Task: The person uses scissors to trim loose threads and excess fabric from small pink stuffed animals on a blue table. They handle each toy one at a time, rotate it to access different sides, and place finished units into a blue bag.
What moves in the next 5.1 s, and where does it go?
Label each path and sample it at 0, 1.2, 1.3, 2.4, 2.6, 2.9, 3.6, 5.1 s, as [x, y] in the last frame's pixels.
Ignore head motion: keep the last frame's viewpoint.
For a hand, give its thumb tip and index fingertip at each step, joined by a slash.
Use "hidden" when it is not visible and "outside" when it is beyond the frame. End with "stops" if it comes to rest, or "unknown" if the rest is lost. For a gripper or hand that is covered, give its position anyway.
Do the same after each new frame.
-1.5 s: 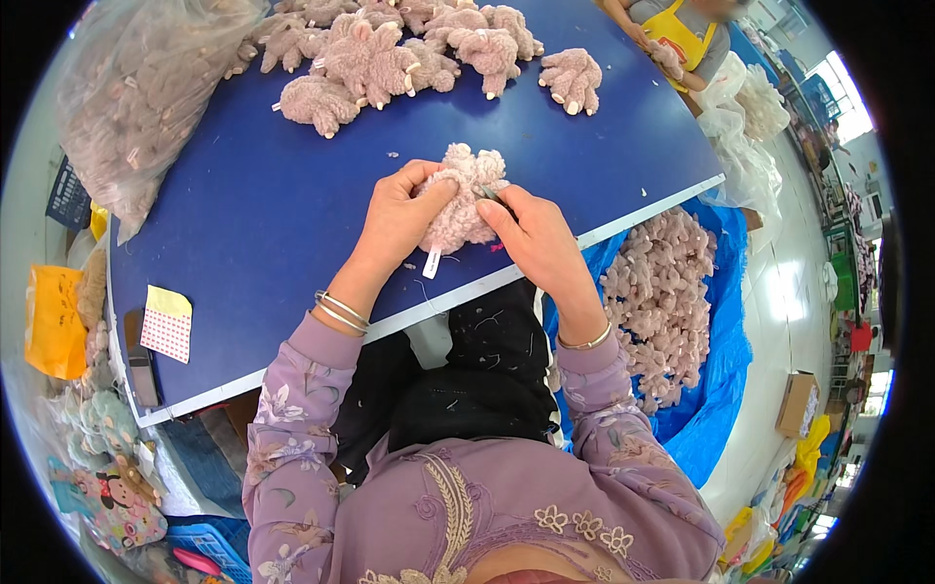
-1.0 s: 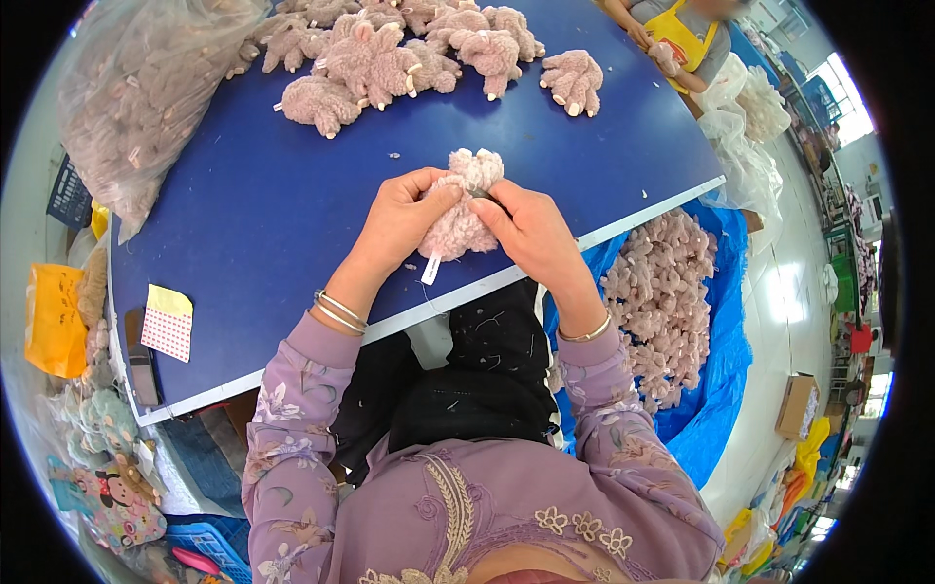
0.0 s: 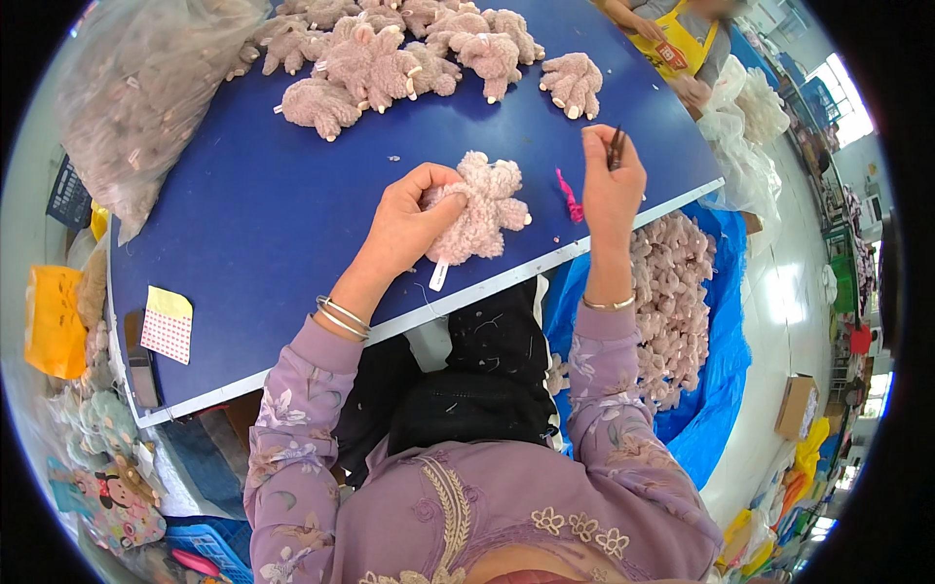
pink stuffed animal: [476, 209] [467, 163] [463, 164] [470, 193] [473, 196] [472, 197] [471, 198] [478, 190]
thread snips with pink cord: [615, 149] [568, 174] [535, 184] [562, 139] [531, 161] [488, 194] [487, 196] [537, 206]
left hand: [462, 197]/[461, 189] [454, 186]/[462, 185] [454, 186]/[461, 185] [467, 198]/[466, 187] [464, 196]/[464, 191] [460, 190]/[461, 192] [463, 188]/[464, 191] [478, 205]/[478, 198]
right hand: [577, 138]/[574, 140] [515, 166]/[515, 167] [506, 170]/[511, 167] [540, 133]/[523, 152] [533, 157]/[526, 173] [495, 202]/[513, 204] [493, 207]/[512, 205] [513, 204]/[517, 201]

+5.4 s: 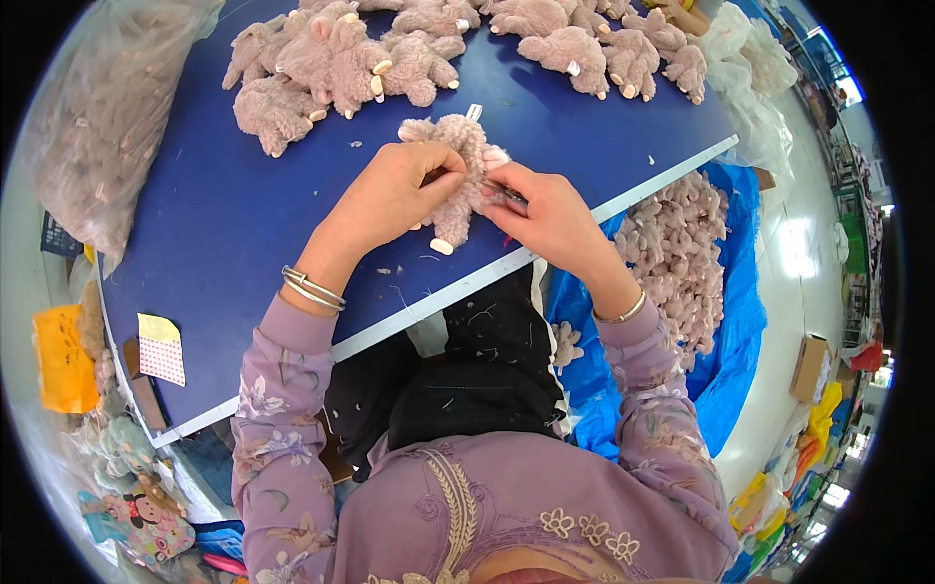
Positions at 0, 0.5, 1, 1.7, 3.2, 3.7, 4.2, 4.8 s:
pink stuffed animal: [459, 172] [462, 162] [462, 169] [460, 166] [463, 173] [466, 179] [477, 204] [472, 194]
left hand: [457, 183]/[456, 176] [460, 209]/[460, 194] [455, 206]/[441, 199] [464, 208]/[448, 209] [472, 193]/[426, 211] [482, 196]/[429, 213] [484, 203]/[436, 216] [444, 171]/[447, 178]
right hand: [490, 209]/[493, 188] [490, 213]/[498, 194] [491, 209]/[499, 193] [491, 207]/[495, 187] [525, 209]/[534, 207] [506, 221]/[529, 214] [521, 248]/[518, 256] [495, 221]/[494, 182]

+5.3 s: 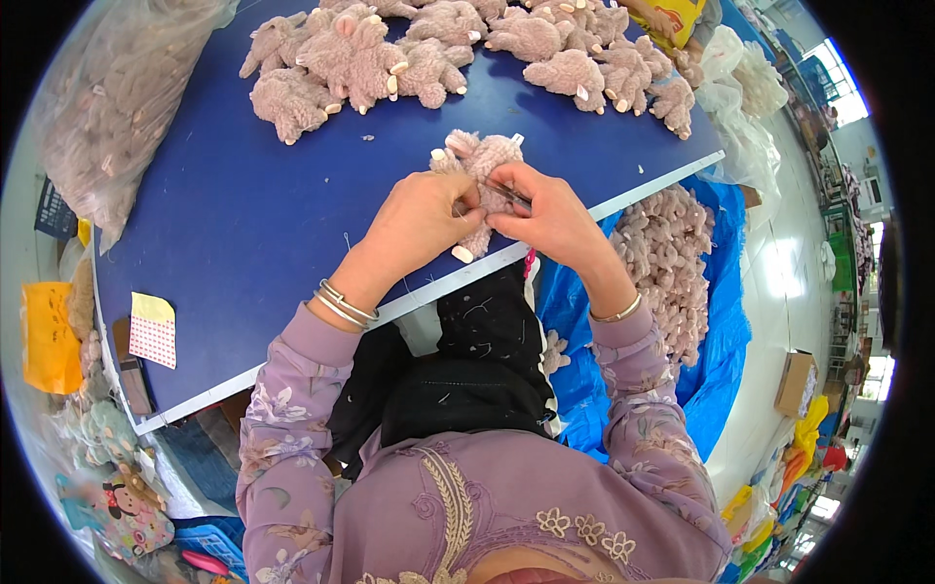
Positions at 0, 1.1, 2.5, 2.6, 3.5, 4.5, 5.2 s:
pink stuffed animal: [482, 182] [493, 187] [443, 163] [421, 162] [721, 212] [640, 218] [648, 239]
thread snips with pink cord: [511, 194] [505, 198] [605, 146] [632, 150] [735, 264] [693, 236] [694, 254]
left hand: [477, 213]/[468, 201] [475, 196]/[469, 201] [382, 148]/[383, 174] [366, 149]/[368, 175] [516, 163]/[507, 173] [607, 226]/[612, 214] [611, 251]/[605, 251]
right hand: [496, 220]/[494, 184] [513, 206]/[536, 205] [568, 149]/[578, 152] [603, 145]/[603, 154] [727, 245]/[718, 225] [675, 231]/[661, 222] [673, 252]/[666, 238]

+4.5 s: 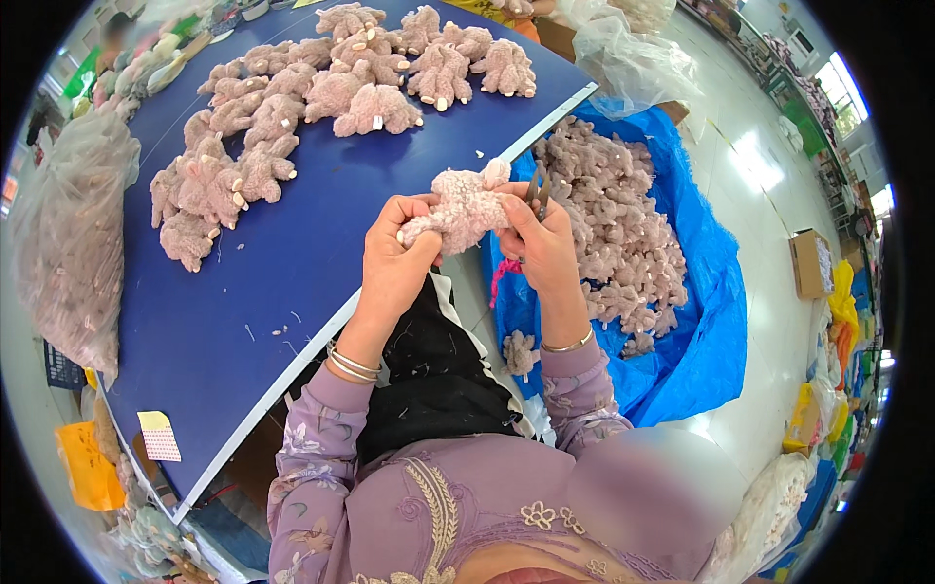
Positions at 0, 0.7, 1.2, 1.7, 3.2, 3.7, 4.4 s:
pink stuffed animal: [465, 207] [482, 223] [446, 219] [445, 245] hidden hidden hidden
thread snips with pink cord: [538, 193] [547, 211] [552, 219] [527, 202] [454, 216] [428, 193] [432, 211]
pink stuffed animal: [207, 190] [207, 190] [207, 190] [207, 190] [207, 190] [207, 190] [312, 201]
pile of pink stuffed animals: [280, 111] [280, 111] [280, 111] [280, 111] [280, 111] [280, 111] [305, 128]
left hand: [434, 232]/[432, 220] [449, 253]/[440, 256] [418, 285]/[399, 292] [396, 313]/[373, 295] [223, 197]/[228, 187] [138, 172]/[149, 164] [234, 135]/[232, 121]
right hand: [511, 199]/[495, 198] [519, 222]/[507, 211] [510, 232]/[514, 205] [491, 207]/[484, 206] [434, 220]/[431, 241] [410, 189]/[416, 208] [404, 225]/[418, 199]

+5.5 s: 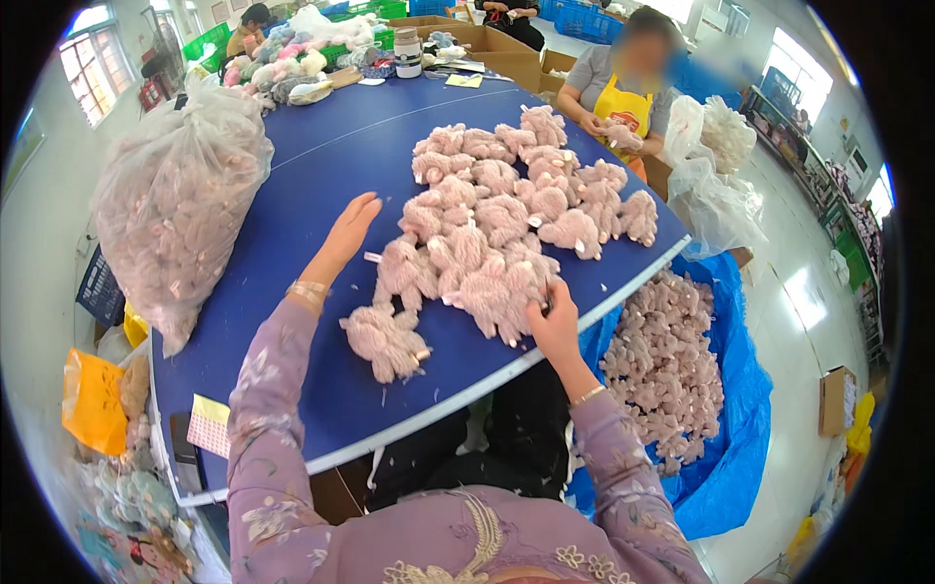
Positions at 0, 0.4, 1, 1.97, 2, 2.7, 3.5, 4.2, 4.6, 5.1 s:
thread snips with pink cord: [548, 304] [574, 300] hidden [595, 403] [597, 405] [615, 400] [565, 414] [558, 404] [601, 403] [522, 405]
pink stuffed animal: [501, 293] [521, 288] [498, 328] [514, 367] [515, 368] [527, 367] [500, 358] [533, 376] [569, 408] [605, 439]
pink stuffed animal: [384, 340] [424, 326] stops
left hand: [374, 203]/[375, 194] [428, 318]/[410, 279] [476, 386]/[495, 353] [513, 422]/[519, 390] [515, 423]/[521, 392] [510, 408]/[511, 386] [468, 379]/[486, 376] [514, 409]/[526, 406] [466, 429]/[466, 431] [398, 441]/[408, 450]
right hand: [534, 300]/[542, 295] [557, 307]/[551, 294] [501, 415]/[497, 400] [565, 402]/[559, 399] [569, 402]/[562, 401] [590, 408]/[585, 391] [555, 414]/[543, 402] [545, 404]/[541, 403] [592, 398]/[579, 399] [520, 414]/[514, 417]

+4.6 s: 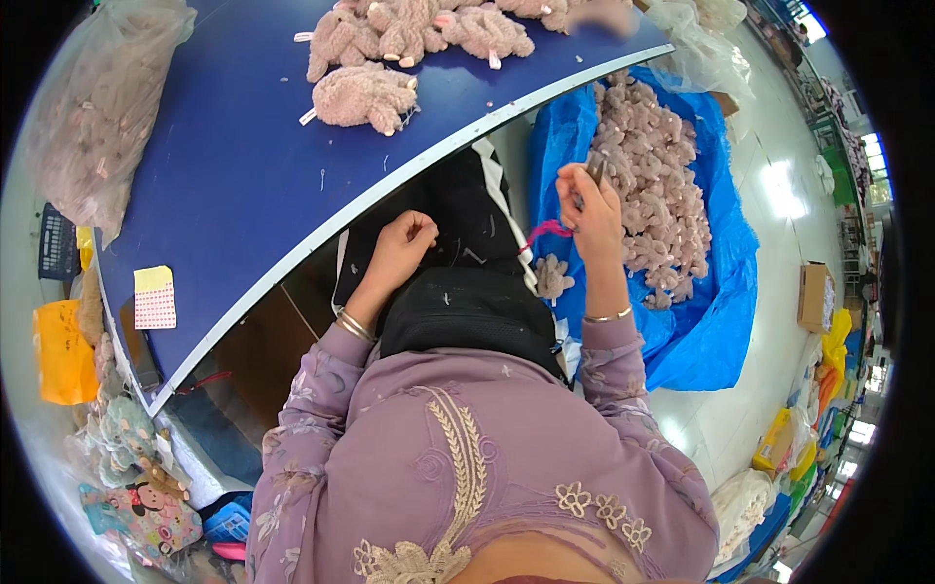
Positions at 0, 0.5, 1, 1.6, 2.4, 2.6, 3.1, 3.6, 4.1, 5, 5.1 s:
thread snips with pink cord: [590, 178] [494, 190] hidden hidden hidden hidden hidden hidden [555, 283] [511, 129] [518, 149]
pink stuffed animal: [545, 217] [590, 260] [590, 260] [590, 260] [590, 260] [590, 260] [590, 260] [590, 260] [590, 260] hidden hidden
pink stuffed animal: [364, 96] [364, 96] [364, 96] [364, 96] [364, 96] [364, 96] [364, 96] [364, 96] [364, 96] [349, 128] [304, 140]
pink stuffed animal: [551, 276] hidden hidden hidden [537, 280] [533, 281] hidden hidden hidden hidden hidden
large blue bag: [649, 222] [649, 222] [649, 222] [649, 222] [649, 222] [649, 222] [646, 239] [676, 212] [652, 201] [629, 188] [629, 188]
left hand: [432, 228]/[432, 232] [342, 234]/[356, 244] [308, 233]/[313, 232] [293, 234]/[300, 243] [287, 200]/[286, 209] [284, 197]/[280, 207] [284, 191]/[277, 202] [292, 194]/[287, 202] [317, 196]/[318, 203] [307, 152]/[296, 112] [289, 147]/[289, 115]
right hand: [579, 172]/[562, 174] [493, 200]/[487, 208] [415, 218]/[422, 218] [389, 210]/[394, 215] [541, 278]/[545, 267] [530, 278]/[539, 267] [547, 276]/[558, 276] [540, 265]/[544, 272] [545, 292]/[555, 300] [484, 130]/[474, 135] [488, 136]/[477, 141]

